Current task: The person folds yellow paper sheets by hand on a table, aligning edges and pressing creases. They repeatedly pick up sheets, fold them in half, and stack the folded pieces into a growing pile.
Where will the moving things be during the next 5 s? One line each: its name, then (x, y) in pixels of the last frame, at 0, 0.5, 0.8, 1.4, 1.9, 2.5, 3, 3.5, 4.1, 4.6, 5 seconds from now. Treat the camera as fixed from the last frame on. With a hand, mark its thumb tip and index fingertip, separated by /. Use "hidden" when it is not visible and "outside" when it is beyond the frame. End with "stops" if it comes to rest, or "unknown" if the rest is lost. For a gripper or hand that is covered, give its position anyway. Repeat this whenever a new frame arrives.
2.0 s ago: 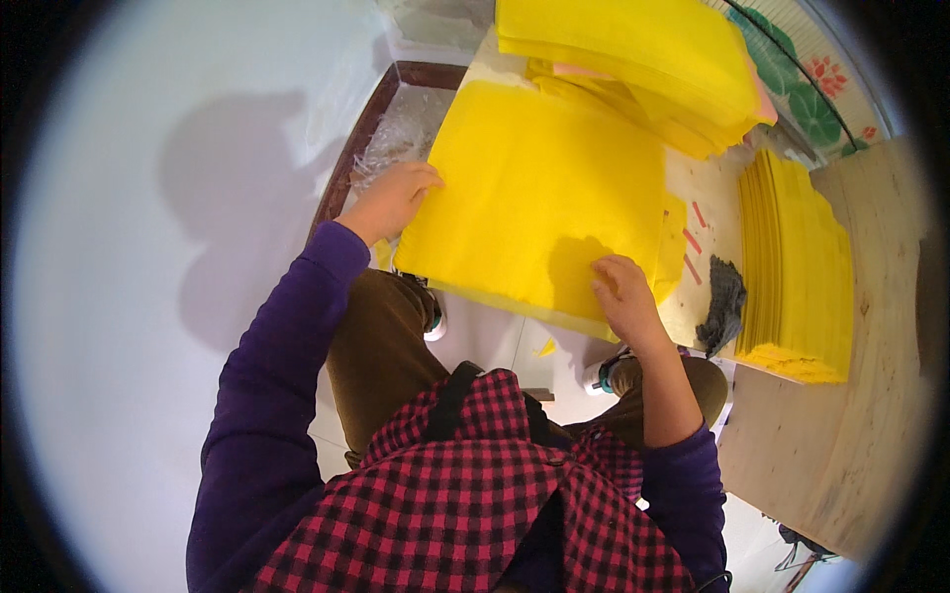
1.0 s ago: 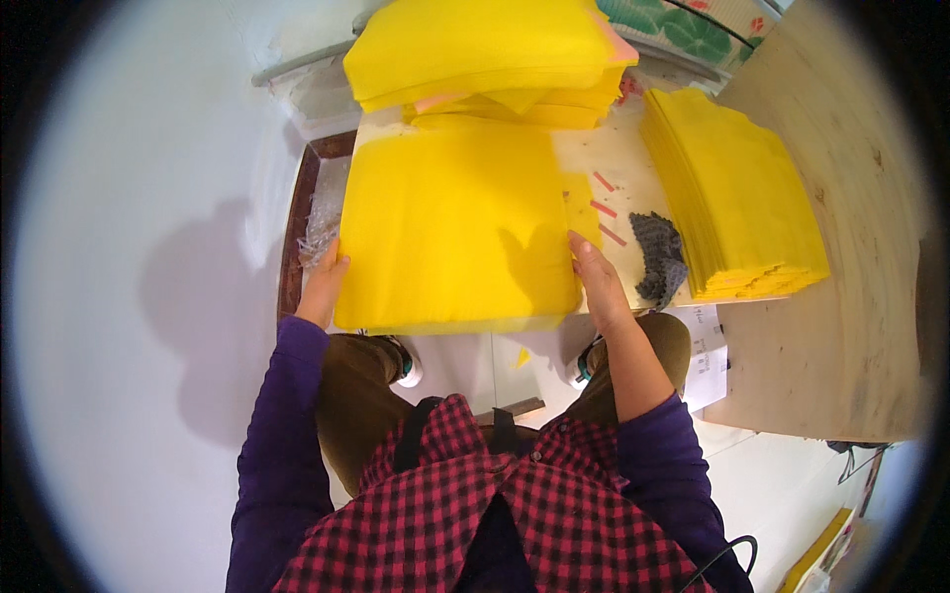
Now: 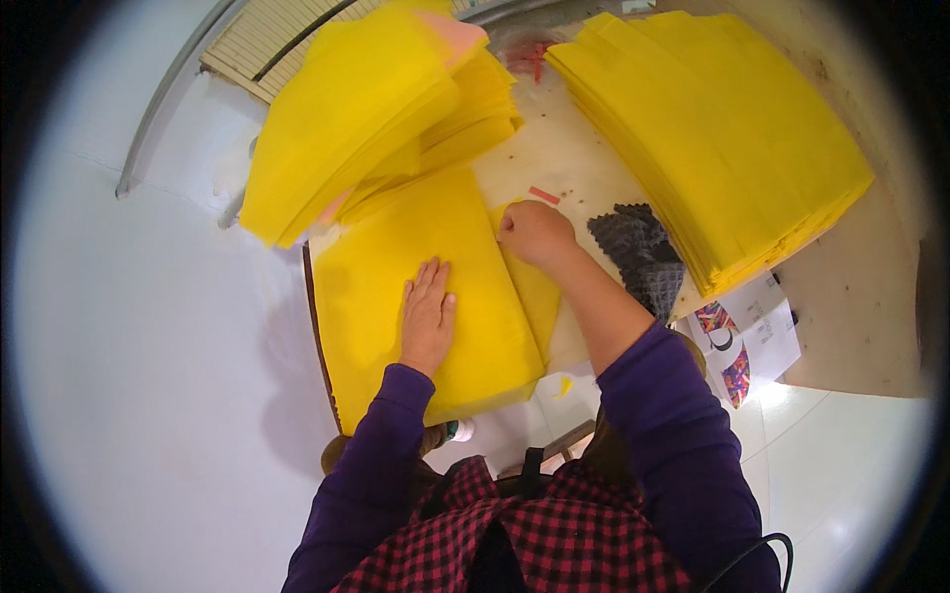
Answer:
yellow paper sheet: (423, 296) (423, 297) (425, 299) (422, 297) (415, 297) (413, 298) (410, 297) (404, 294) (408, 298) (413, 299) (415, 302)
small pink paper strip: hidden hidden hidden hidden hidden hidden hidden (474, 243) (499, 238) (522, 234) (522, 234)
left hand: (451, 295)/(444, 265) (451, 294)/(442, 264) (451, 294)/(441, 262) (449, 294)/(434, 270) (490, 256)/(465, 249) (489, 255)/(463, 249) (469, 250)/(450, 247) (454, 259)/(448, 246) (451, 258)/(445, 242) (470, 255)/(455, 242) (473, 241)/(465, 242)
right hand: (505, 238)/(510, 233) (493, 234)/(501, 230) (488, 236)/(494, 233) (492, 238)/(499, 237) (495, 243)/(493, 237) (491, 243)/(490, 233) (489, 241)/(483, 234) (485, 244)/(488, 233) (487, 220)/(500, 221) (483, 266)/(496, 267) (486, 276)/(501, 273)

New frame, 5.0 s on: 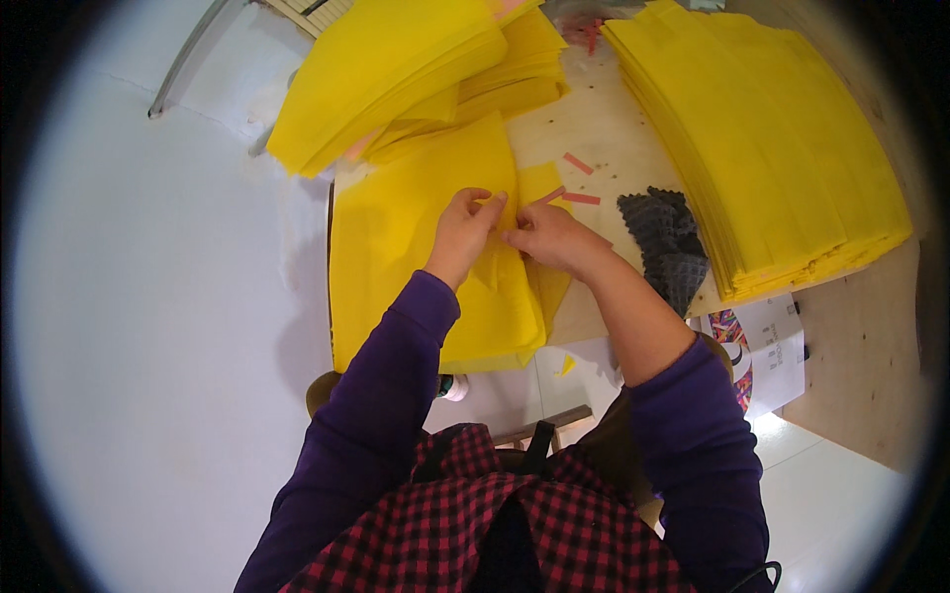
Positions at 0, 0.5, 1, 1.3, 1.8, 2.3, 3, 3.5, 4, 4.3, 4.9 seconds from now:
left hand: (498, 197)/(491, 198) (475, 187)/(491, 199) (460, 190)/(490, 202) (458, 193)/(486, 201) (464, 226)/(489, 229) (425, 275)/(432, 258) (486, 303)/(480, 278) (491, 305)/(489, 281) (514, 298)/(509, 267) (515, 295)/(509, 271) (511, 296)/(509, 285)
right hand: (506, 234)/(522, 234) (513, 263)/(505, 229) (513, 275)/(493, 254) (518, 267)/(499, 254) (529, 261)/(504, 249) (539, 258)/(513, 227) (542, 271)/(519, 224) stops

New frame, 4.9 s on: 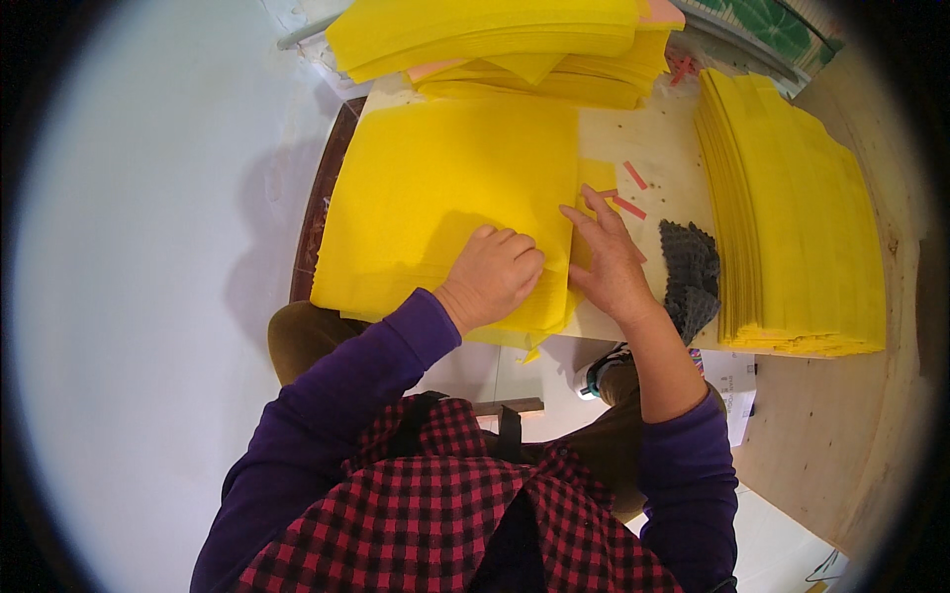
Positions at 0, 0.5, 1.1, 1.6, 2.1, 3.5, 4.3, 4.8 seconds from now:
left hand: (533, 275)/(535, 264) (537, 277)/(537, 268) (540, 283)/(538, 272) (444, 290)/(444, 276) (322, 256)/(320, 250) (337, 248)/(334, 258) (333, 252)/(330, 260) (330, 244)/(323, 248)
right hand: (572, 266)/(567, 209) (570, 266)/(566, 211) (575, 270)/(565, 213) (575, 271)/(567, 217) (576, 271)/(577, 221) (577, 266)/(581, 224) (575, 266)/(580, 224) (576, 276)/(555, 254)

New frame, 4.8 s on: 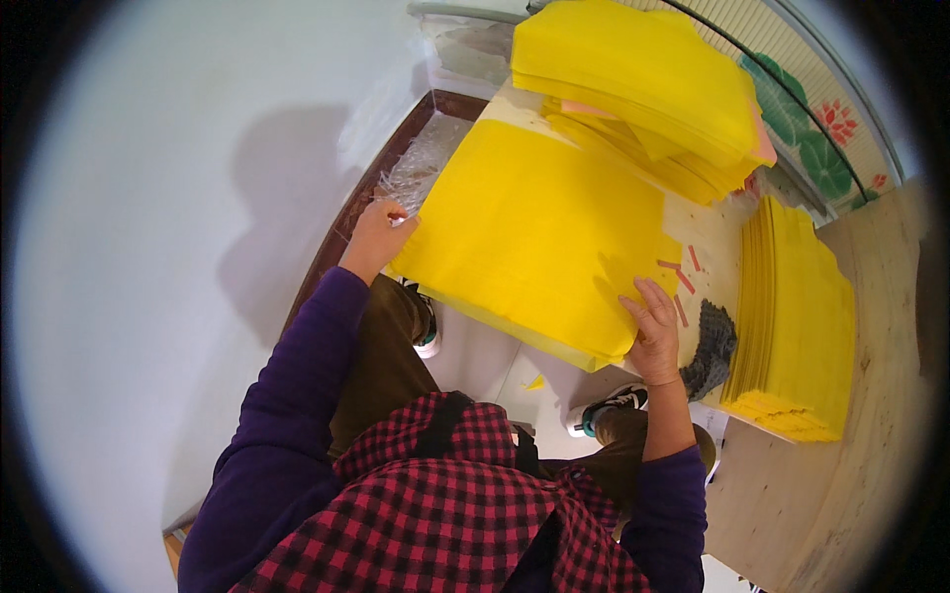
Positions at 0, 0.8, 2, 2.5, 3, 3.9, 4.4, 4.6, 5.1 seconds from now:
yellow paper sheet: (534, 237) (537, 223) (551, 221) (557, 220) (547, 219) stops
left hand: (413, 217)/(400, 219) (419, 216)/(432, 209) (521, 253)/(536, 197) (523, 252)/(510, 232) (526, 255)/(516, 235) (530, 257)/(524, 237) (532, 259)/(524, 242) (537, 249)/(523, 245) (538, 242)/(523, 244)
right hand: (629, 323)/(624, 300) (628, 305)/(626, 294) (624, 294)/(623, 287) (636, 301)/(639, 288) (709, 359)/(713, 360) (724, 355)/(728, 356) (616, 307)/(622, 283) (615, 307)/(618, 292) (616, 311)/(616, 301)

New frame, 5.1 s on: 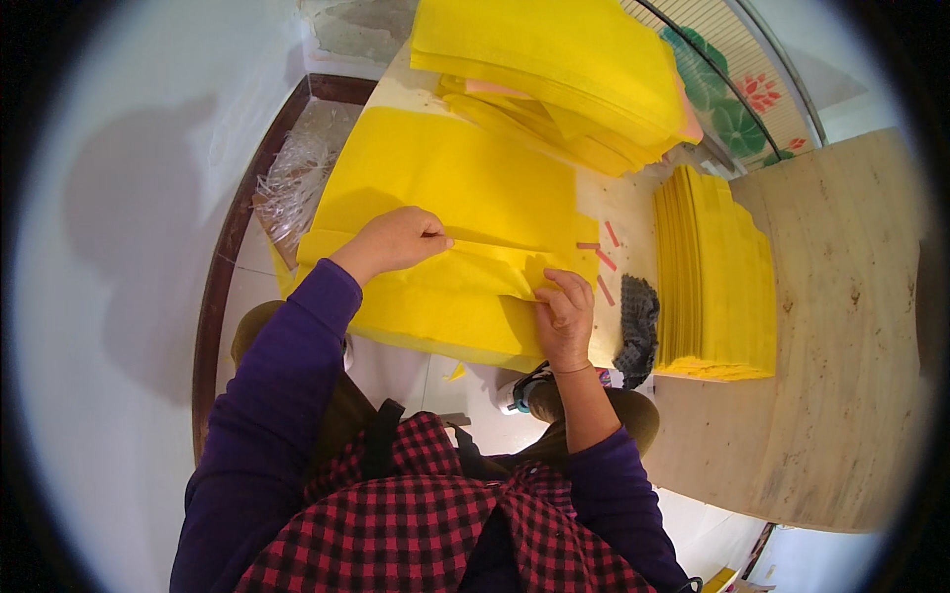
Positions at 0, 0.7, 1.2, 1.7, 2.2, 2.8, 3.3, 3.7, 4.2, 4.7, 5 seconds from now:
left hand: (448, 243)/(429, 246) (443, 247)/(430, 247) (442, 248)/(429, 251) (441, 251)/(428, 251) (440, 251)/(428, 250) (440, 250)/(425, 252) (441, 251)/(431, 252) (445, 264)/(441, 261) (360, 272)/(370, 235) (324, 227)/(328, 215) (324, 225)/(330, 212)
right hand: (539, 301)/(539, 292) (548, 333)/(558, 313) (526, 332)/(533, 310) (535, 303)/(534, 284) (536, 302)/(537, 290) (535, 314)/(535, 306) (538, 330)/(542, 314) (533, 307)/(540, 276) (537, 297)/(543, 284) (541, 278)/(546, 260) (559, 288)/(565, 254)

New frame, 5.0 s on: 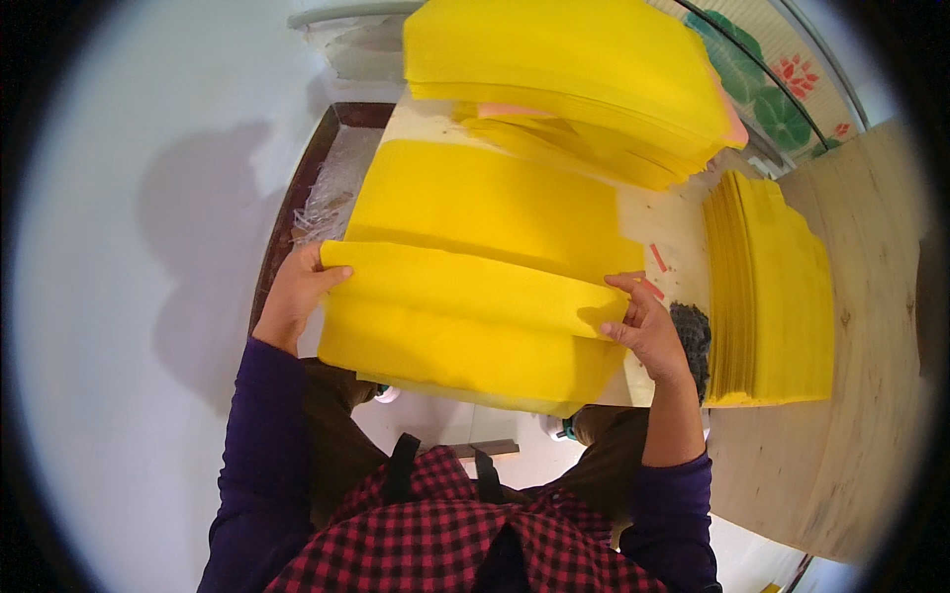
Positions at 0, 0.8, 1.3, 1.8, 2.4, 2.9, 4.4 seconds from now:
left hand: (349, 271)/(355, 257) (346, 260)/(352, 254) (350, 263)/(351, 259) (349, 251)/(350, 247) (349, 257)/(349, 248) (358, 257)/(352, 248) (360, 245)/(343, 224)
right hand: (600, 325)/(607, 285) (603, 297)/(610, 283) (600, 298)/(609, 281) (601, 302)/(613, 280) (598, 307)/(610, 284) (599, 308)/(611, 284) (540, 294)/(585, 256)

